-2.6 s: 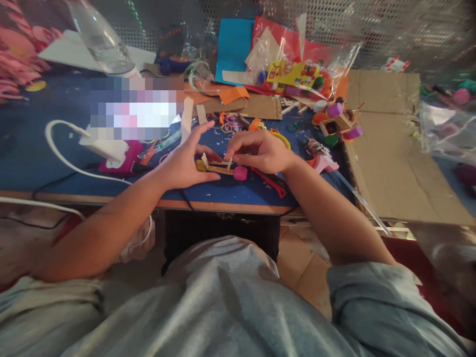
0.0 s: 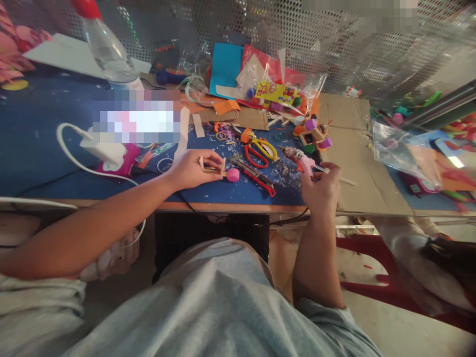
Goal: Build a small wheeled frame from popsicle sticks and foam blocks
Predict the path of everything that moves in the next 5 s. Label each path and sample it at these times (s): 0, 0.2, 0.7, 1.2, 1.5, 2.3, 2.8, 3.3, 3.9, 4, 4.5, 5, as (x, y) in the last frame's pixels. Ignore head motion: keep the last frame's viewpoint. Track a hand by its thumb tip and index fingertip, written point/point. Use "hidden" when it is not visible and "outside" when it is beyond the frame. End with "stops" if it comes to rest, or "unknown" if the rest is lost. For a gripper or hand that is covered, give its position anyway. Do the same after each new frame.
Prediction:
popsicle stick frame with yellow and pink wheels: (215, 171) (214, 170) (213, 171) (213, 170) (213, 170) (210, 172) (205, 171) (203, 170) (202, 170) (202, 170) (202, 170) (211, 172)
pink hot glue gun: (304, 163) (325, 153) (352, 152) (304, 149) (260, 141) (232, 137) (222, 139) (220, 140) (218, 141) (218, 141) (216, 141) (240, 140)
left hand: (228, 180)/(222, 166) (229, 181)/(222, 165) (223, 177)/(218, 162) (222, 174)/(219, 156) (219, 175)/(217, 159) (206, 174)/(203, 166) (205, 176)/(203, 166) (204, 177)/(200, 168) (204, 177)/(199, 169) (204, 176)/(200, 168) (203, 176)/(199, 169) (204, 177)/(204, 168)
right hand: (302, 176)/(318, 166) (325, 170)/(344, 166) (335, 166)/(332, 159) (277, 164)/(286, 157) (237, 149)/(245, 152) (205, 154)/(215, 147) (194, 159)/(206, 152) (194, 161)/(202, 155) (197, 164)/(202, 160) (197, 164)/(201, 159) (197, 163)/(200, 160) (215, 157)/(223, 153)

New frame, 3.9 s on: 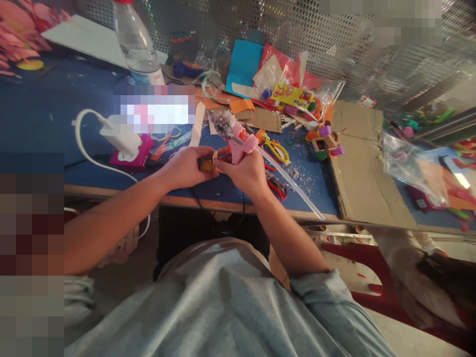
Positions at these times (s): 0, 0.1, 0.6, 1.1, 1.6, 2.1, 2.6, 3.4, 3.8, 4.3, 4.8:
popsicle stick frame with yellow and pink wheels: (216, 167) (216, 167) (215, 167) (225, 170) (227, 170) (230, 167) (230, 171) (224, 169) (225, 170) stops
pink hot glue gun: (238, 139) (238, 139) (237, 139) (262, 140) (266, 149) (266, 151) (285, 158) (280, 167) (281, 175) (269, 168) (267, 166)
left hand: (217, 174)/(211, 166) (217, 173)/(212, 164) (216, 172)/(212, 166) (216, 174)/(217, 165) (230, 176)/(237, 153) (237, 172)/(237, 165) (236, 165)/(231, 160) (230, 156)/(225, 158) (230, 160)/(226, 161) (230, 164)/(227, 164) (231, 166)/(229, 166)
right hand: (212, 160)/(217, 157) (212, 160)/(216, 156) (213, 159)/(216, 157) (232, 155)/(238, 151) (238, 162)/(244, 160) (238, 163)/(244, 159) (264, 151)/(259, 164) (276, 196)/(266, 178) (268, 187)/(269, 189) (258, 178)/(277, 197) (257, 177)/(276, 194)

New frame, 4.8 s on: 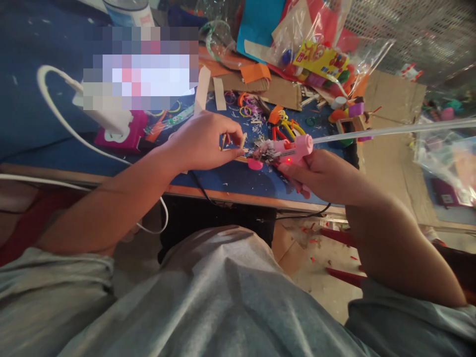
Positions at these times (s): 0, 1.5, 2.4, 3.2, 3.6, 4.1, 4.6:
right hand: (273, 166)/(293, 187) (269, 167)/(296, 179) (271, 171)/(300, 181) (271, 171)/(303, 182) (275, 172)/(301, 182) (274, 173)/(296, 180) (274, 171)/(297, 178)

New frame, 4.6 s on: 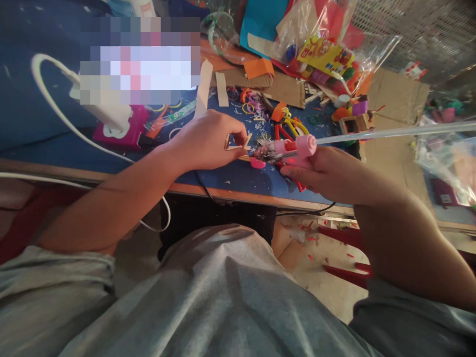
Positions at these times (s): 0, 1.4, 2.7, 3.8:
pink hot glue gun: (291, 152) (292, 150) (313, 147) (309, 150)
left hand: (242, 150)/(240, 149) (246, 151)/(243, 151) (245, 148)/(243, 147) (265, 151)/(246, 149)
right hand: (277, 170)/(302, 177) (275, 169)/(302, 179) (296, 177)/(315, 183) (289, 172)/(290, 165)

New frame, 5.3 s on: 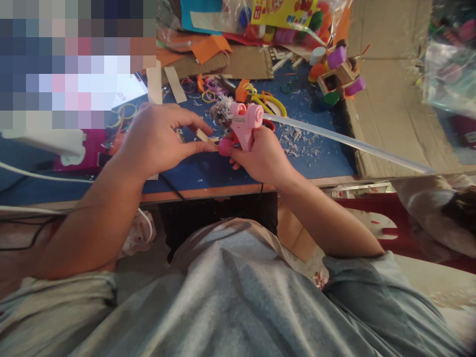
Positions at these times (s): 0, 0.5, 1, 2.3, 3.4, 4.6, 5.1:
left hand: (221, 142)/(211, 134) (219, 146)/(208, 119) (208, 157)/(205, 131) (211, 144)/(206, 138) (209, 142)/(214, 127) (208, 138)/(216, 131) (211, 140)/(215, 136)
right hand: (222, 150)/(227, 146) (218, 151)/(223, 139) (217, 149)/(222, 138) (218, 149)/(220, 140) (217, 149)/(218, 139) (212, 149)/(220, 138) (215, 149)/(222, 141)

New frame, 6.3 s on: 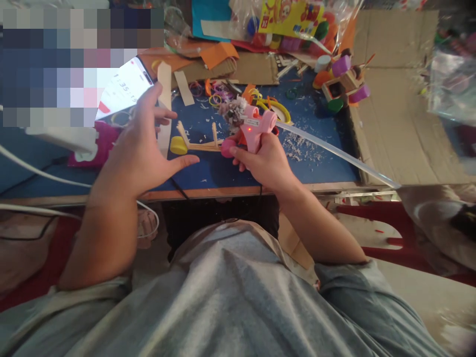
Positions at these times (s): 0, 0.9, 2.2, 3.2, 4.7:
popsicle stick frame with yellow and pink wheels: (203, 146) (209, 138) (215, 159) stops
pink hot glue gun: (252, 125) (276, 118) (288, 119) (290, 125) (285, 128)
left hand: (199, 165)/(159, 80) (219, 149)/(211, 141) (223, 161)/(221, 151) stops
right hand: (225, 149)/(232, 145) (235, 143)/(245, 146) (238, 137)/(257, 138) (238, 141)/(255, 143) (240, 145)/(251, 146)

